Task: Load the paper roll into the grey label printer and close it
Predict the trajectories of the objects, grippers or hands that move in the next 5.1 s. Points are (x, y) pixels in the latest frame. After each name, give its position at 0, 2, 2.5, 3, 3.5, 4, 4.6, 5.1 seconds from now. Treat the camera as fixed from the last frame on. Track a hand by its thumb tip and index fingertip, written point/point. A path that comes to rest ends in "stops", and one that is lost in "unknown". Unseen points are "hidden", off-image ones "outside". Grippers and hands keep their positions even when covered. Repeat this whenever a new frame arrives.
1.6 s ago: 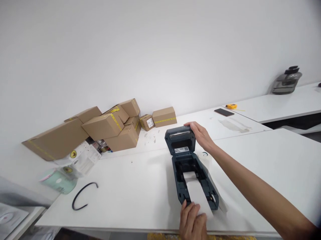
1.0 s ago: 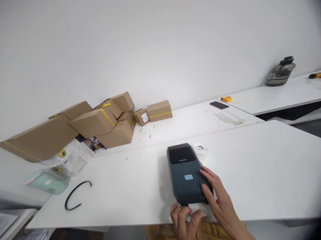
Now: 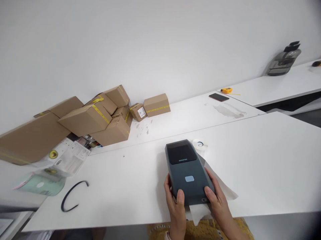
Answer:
grey label printer: (188, 173) (185, 170) (188, 175) (186, 165) stops
small paper roll with black core: hidden hidden (186, 172) (186, 172) (185, 169) (187, 172) (223, 159) (220, 161)
right hand: (205, 185)/(205, 169) (209, 193)/(201, 176) (201, 145)/(192, 138) (183, 129)/(181, 121) (181, 163)/(182, 165) (181, 173)/(182, 167) (222, 160)/(217, 153) (221, 162)/(215, 150)

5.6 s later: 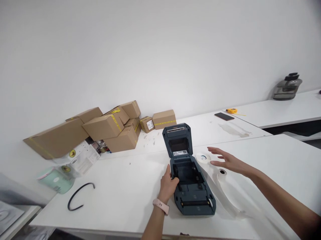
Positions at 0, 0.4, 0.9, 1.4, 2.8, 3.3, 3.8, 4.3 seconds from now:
large white label roll: (204, 162) (203, 161) (207, 157) (184, 172) (185, 173) (185, 173) (186, 174) hidden
left hand: (178, 178)/(169, 164) (176, 179)/(170, 164) (176, 179)/(170, 165) (174, 178)/(172, 164) (175, 176)/(173, 165) (178, 178)/(173, 167) (183, 196)/(171, 185) (187, 210)/(170, 186)
right hand: (211, 161)/(207, 148) (205, 168)/(197, 152) (207, 158)/(201, 149) (191, 184)/(179, 169) (186, 186)/(175, 167) (187, 187)/(175, 167) (181, 114)/(177, 115) (203, 185)/(196, 172)

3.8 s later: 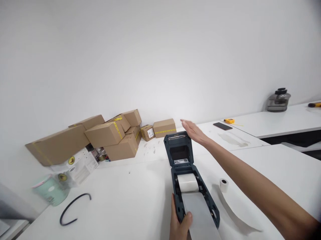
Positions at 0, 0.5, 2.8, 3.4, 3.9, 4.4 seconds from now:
grey label printer: (190, 181) (191, 187) (192, 194) (191, 191) (192, 191) (192, 183)
left hand: (186, 205)/(173, 195) (191, 221)/(172, 196) outside unknown
right hand: (183, 122)/(178, 123) (206, 193)/(198, 179) (200, 208)/(192, 197) (199, 211)/(193, 195) unknown

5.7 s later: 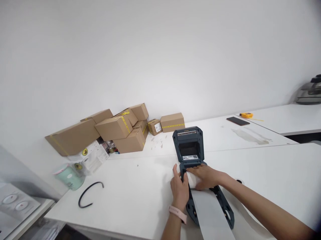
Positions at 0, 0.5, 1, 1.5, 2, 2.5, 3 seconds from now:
large white label roll: (197, 180) (200, 181) (227, 173) (223, 165) (217, 169) stops
right hand: (199, 189)/(186, 172) (203, 192)/(187, 177) (227, 169)/(216, 159) (226, 160)/(217, 155) (220, 172)/(210, 160) unknown

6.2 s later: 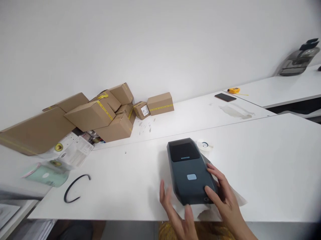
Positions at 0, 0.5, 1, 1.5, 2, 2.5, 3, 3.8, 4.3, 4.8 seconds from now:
grey label printer: (190, 173) (191, 173) (190, 172) (191, 174) (191, 177) (188, 172) (189, 167) (187, 163) stops
small paper roll with black core: hidden hidden hidden hidden hidden hidden hidden (187, 167) (186, 165) (217, 153)
left hand: (181, 203)/(168, 187) (181, 184)/(170, 174) (180, 183)/(170, 173) (193, 212)/(204, 224) (205, 213)/(210, 221) unknown
right hand: (207, 185)/(206, 170) (208, 185)/(210, 167) (207, 184)/(208, 166) (217, 208)/(214, 183) (211, 202)/(206, 185) (193, 189)/(189, 178) (214, 189)/(212, 165) (187, 139)/(181, 136) (187, 164)/(184, 164) (215, 159)/(207, 150)

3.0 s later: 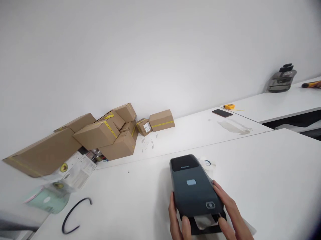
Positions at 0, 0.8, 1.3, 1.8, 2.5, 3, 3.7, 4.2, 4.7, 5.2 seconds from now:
grey label printer: (194, 189) (192, 184) (192, 183) (192, 184) (192, 183) (193, 183) (190, 182) (191, 182) (191, 182) (191, 187)
small paper roll with black core: hidden (192, 188) (191, 186) (219, 173) (227, 184) stops
large white label roll: (207, 166) (207, 166) (207, 166) (207, 166) (207, 166) (211, 161) (191, 183) stops
left hand: (179, 214)/(170, 195) (181, 175)/(171, 166) (176, 176)/(164, 165) (175, 176)/(165, 165) (176, 176)/(169, 165) (176, 176)/(179, 170) (175, 177)/(179, 173) (183, 183)/(180, 173) (180, 178)/(179, 173) (183, 194)/(170, 182)
right hand: (219, 213)/(215, 186) (189, 159)/(184, 156) (192, 184)/(189, 184) (218, 179)/(209, 170) (217, 171)/(210, 156) (212, 167)/(201, 154) (194, 194)/(182, 178) (191, 195)/(179, 176) (181, 151)/(179, 150) (184, 138)/(176, 139)

